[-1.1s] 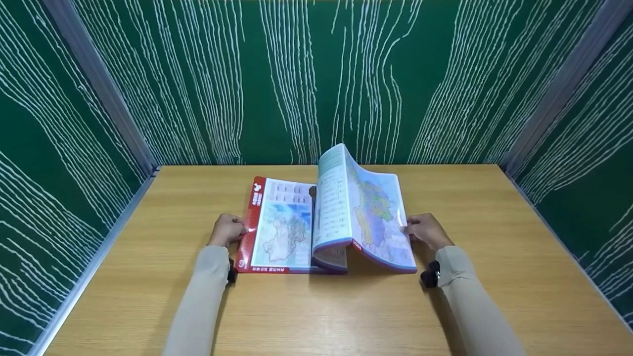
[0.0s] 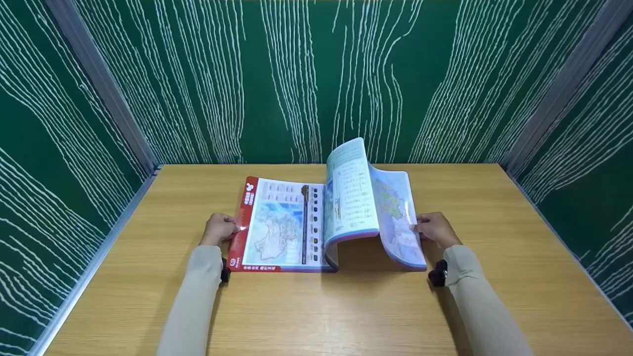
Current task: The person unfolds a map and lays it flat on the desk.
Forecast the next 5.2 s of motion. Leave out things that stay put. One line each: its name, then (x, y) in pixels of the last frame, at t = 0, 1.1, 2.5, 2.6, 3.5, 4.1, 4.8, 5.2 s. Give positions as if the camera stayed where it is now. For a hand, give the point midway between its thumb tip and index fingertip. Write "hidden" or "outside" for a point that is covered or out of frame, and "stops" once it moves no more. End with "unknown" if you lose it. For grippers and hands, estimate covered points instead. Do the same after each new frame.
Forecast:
left hand: (250, 226) (240, 226) (233, 224) (232, 224) (224, 224) (220, 226) (214, 225) (211, 226)
right hand: (423, 221) (432, 220) (443, 222) (444, 222) (452, 222) (458, 222) (467, 224) (473, 225)

